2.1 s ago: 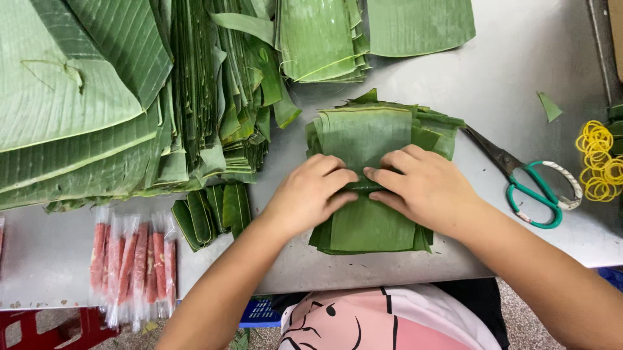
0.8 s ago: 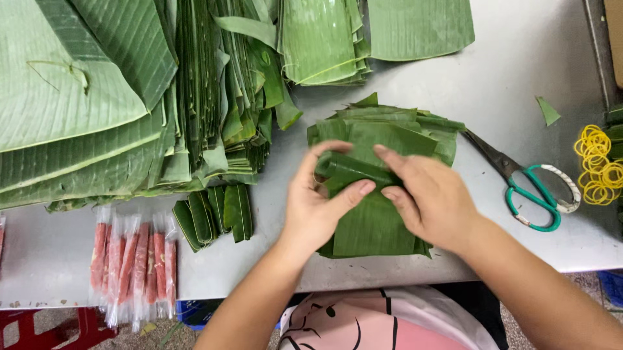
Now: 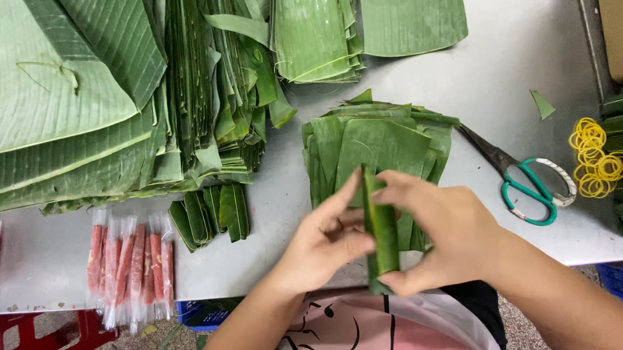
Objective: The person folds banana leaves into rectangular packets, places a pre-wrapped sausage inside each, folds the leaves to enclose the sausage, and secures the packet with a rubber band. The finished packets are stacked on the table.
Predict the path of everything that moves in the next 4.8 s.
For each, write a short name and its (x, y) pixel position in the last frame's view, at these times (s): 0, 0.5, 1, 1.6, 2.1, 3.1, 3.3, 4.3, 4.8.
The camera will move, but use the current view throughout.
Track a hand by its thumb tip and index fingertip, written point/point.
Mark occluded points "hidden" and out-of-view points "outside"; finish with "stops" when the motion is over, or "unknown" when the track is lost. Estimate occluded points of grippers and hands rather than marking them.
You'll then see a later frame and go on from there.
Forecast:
rolled banana leaf packet: (381, 229) (363, 224) (375, 241) (387, 260) (404, 273) (353, 261) (358, 277) (343, 268) (341, 271)
yellow rubber band: hidden hidden hidden hidden hidden (389, 215) (386, 213) (370, 218) (366, 263)
left hand: (372, 253)/(369, 187) (378, 269)/(362, 188) (354, 270)/(402, 239) (374, 273)/(385, 224) (406, 311)/(390, 218) (339, 320)/(361, 200) (368, 346)/(348, 217) (374, 284)/(294, 245) (356, 318)/(335, 215)
right hand: (390, 274)/(388, 194) (380, 283)/(358, 215) (370, 275)/(368, 256) (396, 239)/(379, 226) (404, 236)/(395, 231) (404, 226)/(405, 223) (376, 230)/(374, 235) (361, 236)/(344, 188) (361, 241)/(341, 224)

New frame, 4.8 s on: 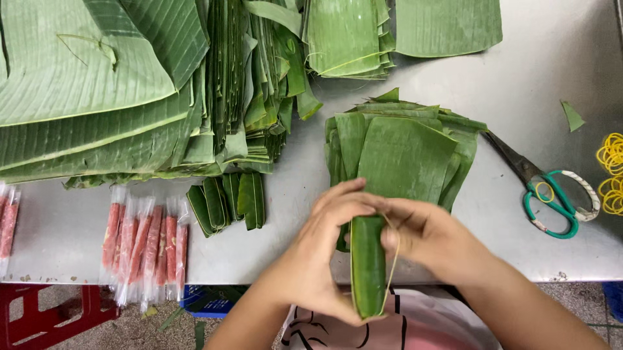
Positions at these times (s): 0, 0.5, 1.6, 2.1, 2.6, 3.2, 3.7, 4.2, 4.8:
rolled banana leaf packet: (368, 265) (221, 207) (255, 225) (217, 203) (217, 198) stops
yellow rubber band: (393, 261) (219, 208) (256, 214) hidden hidden hidden hidden hidden hidden
large pale banana leaf: (83, 58) (83, 58) (83, 58) (83, 58) (99, 77) (418, 50) (549, 86) (547, 30) (603, 38)
long banana leaf strip: hidden outside outside outside outside (70, 229) (370, 165) (249, 238) (371, 198)
left hand: (381, 314)/(370, 209) (239, 239)/(204, 169) (287, 238)/(240, 204) (238, 237)/(213, 176) (79, 250)/(155, 194) (109, 206)/(140, 206) (355, 182)/(375, 155) (273, 235)/(265, 229) (337, 265)/(324, 228)
right hand: (389, 238)/(365, 220) (350, 220)/(341, 207) (278, 237)/(275, 226) (297, 172)/(295, 160) (164, 33)/(165, 12) (527, 47)/(507, 44) (459, 155)/(451, 170) (615, 62)/outside (413, 175)/(404, 154)

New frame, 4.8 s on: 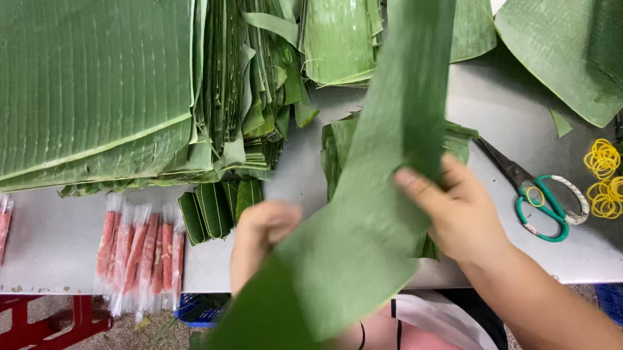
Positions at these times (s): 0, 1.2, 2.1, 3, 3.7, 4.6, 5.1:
long banana leaf strip: (365, 209) (343, 184) (327, 170) (400, 181) (372, 252) (480, 184) (384, 198)
left hand: (333, 276)/(320, 239) (306, 199)/(328, 207) (330, 171)/(354, 169) (412, 260)/(417, 247) (356, 205)/(373, 209) (374, 268)/(379, 234) (177, 242)/(170, 230)
right hand: (405, 185)/(396, 165) (414, 209)/(416, 193) (490, 196)/(479, 193) (417, 197)/(443, 130) (401, 342)/(374, 269) (470, 194)/(468, 172) (391, 244)/(367, 215)

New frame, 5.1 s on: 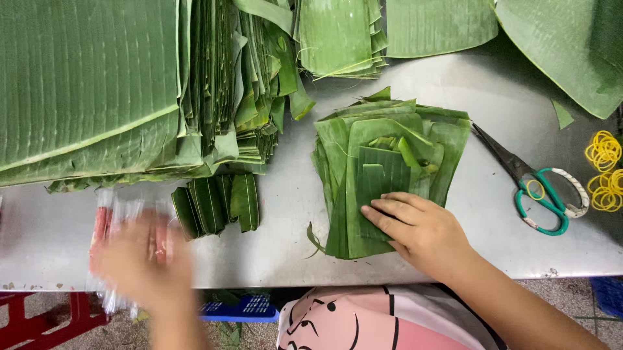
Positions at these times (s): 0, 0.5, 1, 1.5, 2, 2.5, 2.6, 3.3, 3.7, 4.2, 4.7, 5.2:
banana leaf wrapper for a packet: (382, 185) (382, 185) (382, 185) (382, 185) (382, 185) (382, 185) (382, 185) (391, 185) (393, 186) (389, 188) (390, 169) (382, 159)
long banana leaf strip: (384, 190) (385, 188) (382, 187) (386, 190) (384, 180) (385, 170) (387, 167) (377, 204) hidden hidden hidden hidden
plastic-wrapped pink sausage: (99, 233) (98, 234) (359, 220) (391, 210) hidden hidden hidden hidden hidden hidden hidden hidden
left hand: (173, 236)/(166, 224) (101, 238)/(85, 243) (330, 221)/(345, 214) (365, 215)/(354, 216) (381, 210)/(378, 196) (380, 202)/(379, 187) (378, 209)/(379, 191) (376, 262)/(375, 238) (381, 204)/(381, 193) (381, 206)/(378, 188) (382, 182)/(379, 164) (388, 174)/(379, 134)
right hand: (390, 237)/(366, 207) (378, 241)/(369, 205) (395, 240)/(383, 219) (410, 217)/(423, 217) (399, 220)/(397, 200) (399, 209)/(393, 188) (400, 204)/(394, 180) (399, 220)/(388, 192) (401, 216)/(396, 195) (395, 213)/(393, 189) (401, 187)/(397, 164) (406, 178)/(405, 141)

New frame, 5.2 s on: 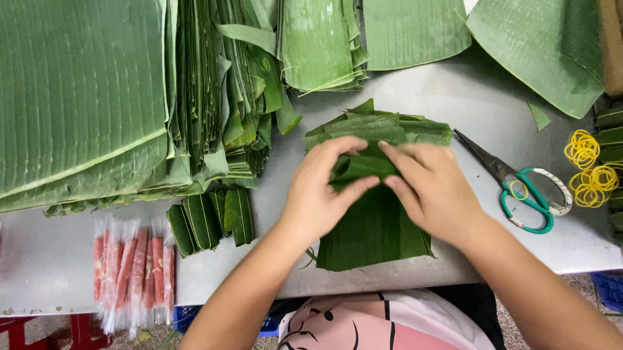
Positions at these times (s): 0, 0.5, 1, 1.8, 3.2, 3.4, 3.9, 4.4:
banana leaf wrapper for a packet: (363, 168) (354, 213) (388, 231) hidden (401, 251) (402, 253) (329, 214) (286, 218)
yellow rubber band: (519, 190) (519, 190) (519, 190) (519, 190) (523, 191) (442, 223) (350, 245) (312, 232)
green-handled scissors: (508, 179) (508, 179) (508, 179) (508, 179) (512, 181) (496, 168) stops
left hand: (372, 182)/(361, 144) (381, 219)/(366, 189) (377, 278)/(366, 177) (370, 256)/(408, 243) (399, 303)/(380, 206) (401, 314)/(388, 204) (359, 263)/(324, 174) (329, 251)/(267, 185)
right hand: (391, 184)/(388, 149) (384, 237)/(382, 193) (397, 276)/(386, 202) (388, 268)/(387, 248) (516, 200)/(526, 199) (457, 223)/(458, 211) (377, 277)/(379, 274) (446, 275)/(397, 271)

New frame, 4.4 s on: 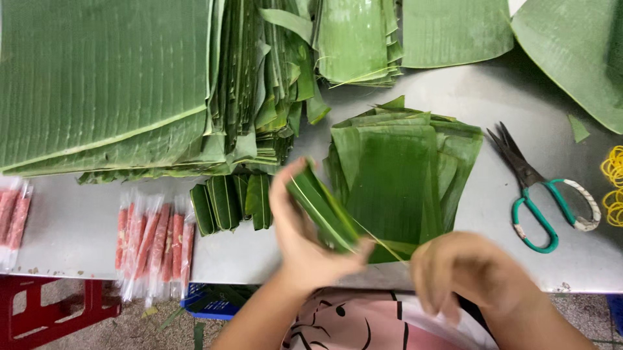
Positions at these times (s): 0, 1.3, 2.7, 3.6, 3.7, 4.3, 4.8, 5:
banana leaf wrapper for a packet: (323, 209) (247, 197) (265, 196) stops
green-handled scissors: (529, 178) (537, 176) hidden (546, 177) stops
narrow cut banana leaf sheet: (351, 41) (351, 41) (342, 154) (415, 160) (398, 142) (379, 217) (389, 183) (383, 191)
wide banana leaf sheet: (457, 32) (457, 32) (472, 54) (431, 213) (426, 171) (380, 183) (401, 130) (416, 114)
left hand: (358, 247)/(299, 176) (264, 226)/(238, 173) (335, 215)/(329, 175) (357, 204)/(328, 155) (352, 196)/(332, 164) (341, 268)/(347, 208) (367, 206)/(371, 180) (367, 210)/(376, 192)
right hand: (480, 283)/(426, 274) (517, 175)/(537, 156) (432, 112)/(441, 77) (482, 169)/(467, 118) (514, 167)/(495, 109) (446, 224)/(450, 198) (466, 191)/(453, 184) (456, 201)/(444, 203)

